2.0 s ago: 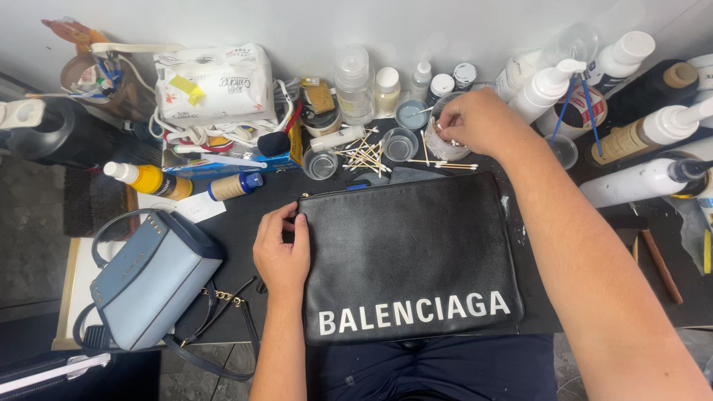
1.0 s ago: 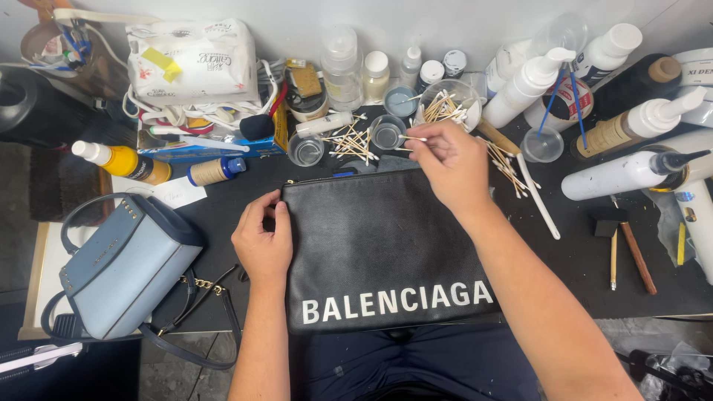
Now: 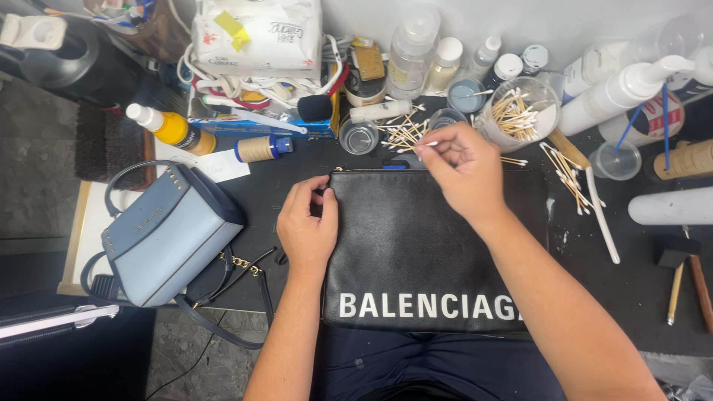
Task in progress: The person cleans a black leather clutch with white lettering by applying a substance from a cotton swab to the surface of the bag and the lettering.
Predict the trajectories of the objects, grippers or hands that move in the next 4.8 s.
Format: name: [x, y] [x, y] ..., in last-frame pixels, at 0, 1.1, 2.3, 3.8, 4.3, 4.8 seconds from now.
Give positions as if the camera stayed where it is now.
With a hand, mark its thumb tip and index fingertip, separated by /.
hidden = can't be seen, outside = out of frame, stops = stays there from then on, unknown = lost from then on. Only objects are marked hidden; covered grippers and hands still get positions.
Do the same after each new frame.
wooden cotton swab: [424, 147] [454, 215] [518, 297] [539, 288] [562, 276] [571, 263]
left hand: [329, 192]/[326, 180] [332, 193]/[329, 181] [478, 320]/[472, 268] [490, 298]/[478, 264] [409, 273]/[393, 239] [343, 264]/[324, 240]
right hand: [421, 148]/[426, 141] [471, 224]/[481, 222] [507, 300]/[506, 291] [530, 290]/[528, 284] [552, 271]/[551, 271] [579, 264]/[574, 261]

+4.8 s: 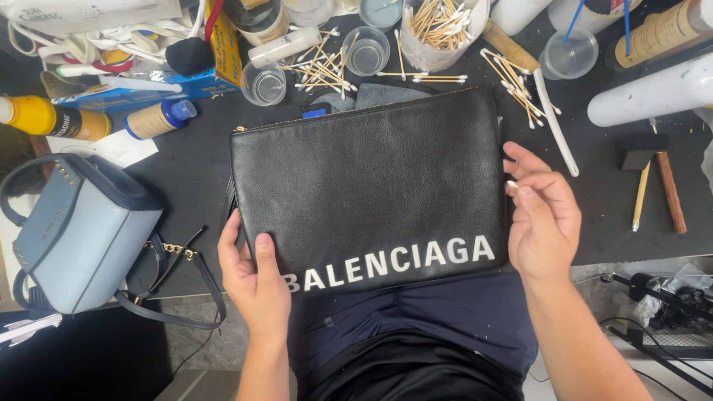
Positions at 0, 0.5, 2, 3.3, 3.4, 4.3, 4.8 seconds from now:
wooden cotton swab: [515, 188] [472, 211] [435, 250] [433, 258] [432, 254] stops
left hand: [262, 235]/[238, 212] [271, 238]/[253, 215] [411, 289]/[393, 218] stops
right hand: [524, 188]/[518, 185] [466, 215]/[467, 210] [425, 258]/[425, 252] stops

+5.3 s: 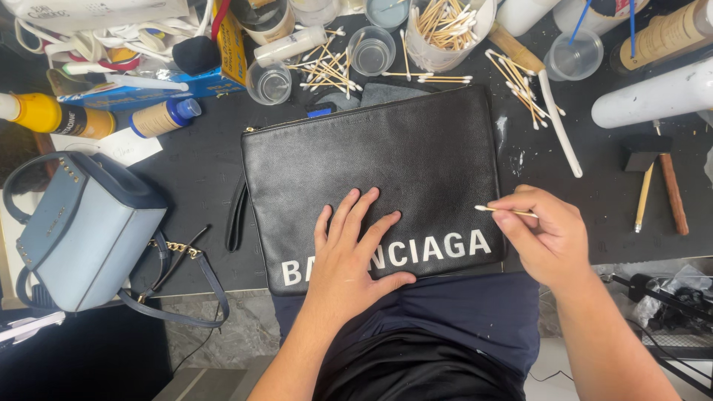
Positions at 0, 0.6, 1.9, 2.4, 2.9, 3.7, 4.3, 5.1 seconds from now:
wooden cotton swab: [506, 211] [457, 249] [357, 89] [283, 76] [275, 78] [454, 254] stops
left hand: [417, 284]/[397, 217] [415, 280]/[398, 213] [400, 256]/[392, 215] [397, 256]/[389, 215] [398, 256]/[388, 215] [445, 275]/[427, 210] stops
right hand: [496, 214]/[493, 207] [456, 254]/[457, 249] [355, 96]/[359, 86] [276, 78]/[287, 65] [265, 80]/[279, 69] [456, 262]/[458, 251] [452, 266]/[453, 253] [455, 265]/[451, 251]

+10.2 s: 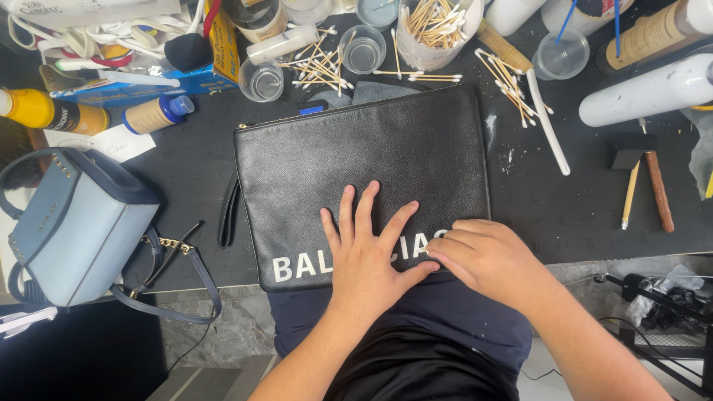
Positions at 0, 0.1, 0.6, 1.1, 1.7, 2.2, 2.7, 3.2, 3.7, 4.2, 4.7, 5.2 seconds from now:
wooden cotton swab: [438, 251] [441, 251] [438, 249] [442, 248] [441, 246] [445, 245] [443, 247] [478, 231] [499, 222] [481, 199] [273, 80] [270, 74]
left hand: [436, 269]/[414, 207] [436, 269]/[414, 207] [436, 269]/[416, 206] [437, 269]/[415, 205] [436, 268]/[415, 206] [437, 269]/[415, 205] [437, 269]/[415, 207] [434, 267]/[414, 205] [413, 239]/[413, 204] [383, 224]/[386, 212] [367, 218]/[368, 211] [361, 220]/[364, 214]
right hand: [440, 264]/[438, 250] [442, 260]/[440, 248] [440, 262]/[434, 247] [443, 257]/[440, 244] [442, 258]/[440, 244] [446, 257]/[441, 244] [443, 259]/[440, 246] [476, 227]/[479, 227] [506, 228]/[499, 226] [477, 202]/[484, 197] [265, 87]/[274, 81] [261, 76]/[274, 72]

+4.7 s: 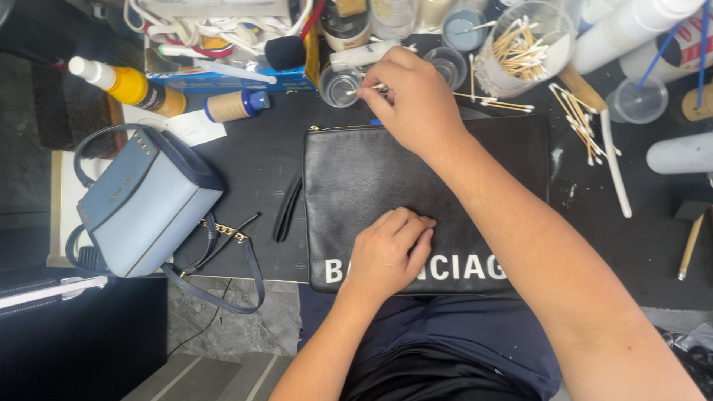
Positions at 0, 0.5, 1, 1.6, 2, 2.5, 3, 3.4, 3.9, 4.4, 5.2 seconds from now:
wooden cotton swab: [368, 89] [360, 83] [532, 230] [526, 274] [527, 276] [536, 281] [533, 278] [532, 277] [533, 277] [529, 277] [525, 276]
left hand: [429, 231]/[431, 225] [424, 232]/[427, 226] [432, 234]/[434, 226] [507, 291]/[501, 236] stops
right hand: [359, 95]/[368, 91] [351, 84]/[364, 82] [535, 234]/[533, 224] [520, 282]/[536, 283] [516, 278]/[541, 285] [519, 278]/[542, 287] [519, 276]/[542, 283] [520, 277]/[539, 280] [520, 278]/[540, 282] [519, 279]/[531, 278] [514, 277]/[528, 277]

